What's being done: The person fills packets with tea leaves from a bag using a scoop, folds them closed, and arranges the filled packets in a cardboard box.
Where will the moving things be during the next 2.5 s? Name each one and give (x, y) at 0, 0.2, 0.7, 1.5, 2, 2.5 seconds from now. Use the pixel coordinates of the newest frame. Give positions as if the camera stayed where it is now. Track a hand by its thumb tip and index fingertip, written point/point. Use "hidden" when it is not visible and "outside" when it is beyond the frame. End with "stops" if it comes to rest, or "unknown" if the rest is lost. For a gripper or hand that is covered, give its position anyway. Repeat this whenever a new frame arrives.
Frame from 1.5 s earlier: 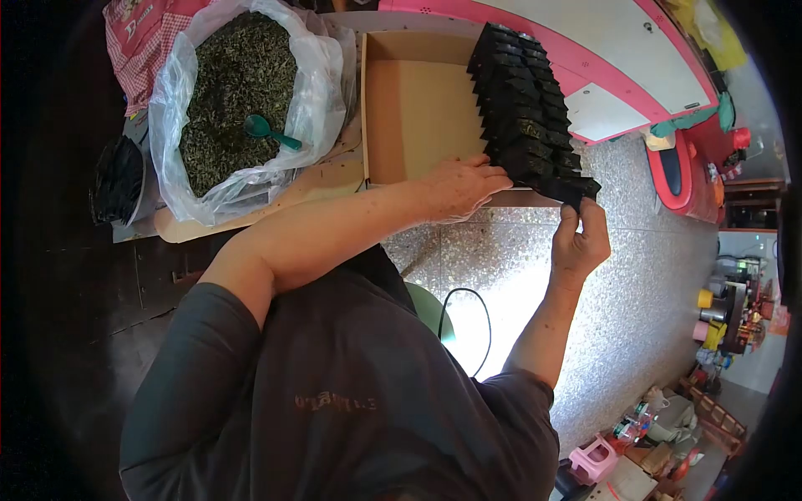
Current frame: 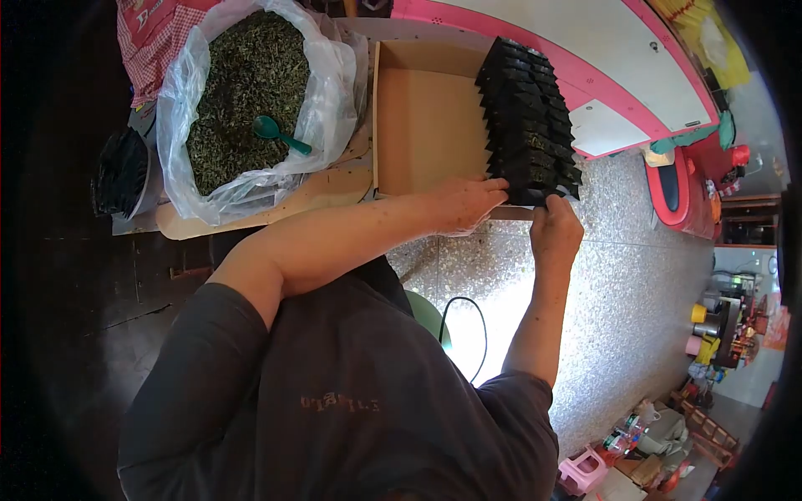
right hand: (541, 207)/(547, 209) (538, 206)/(544, 207) (540, 209)/(543, 203) (570, 198)/(572, 189) (569, 204)/(572, 188) (567, 198)/(567, 182)

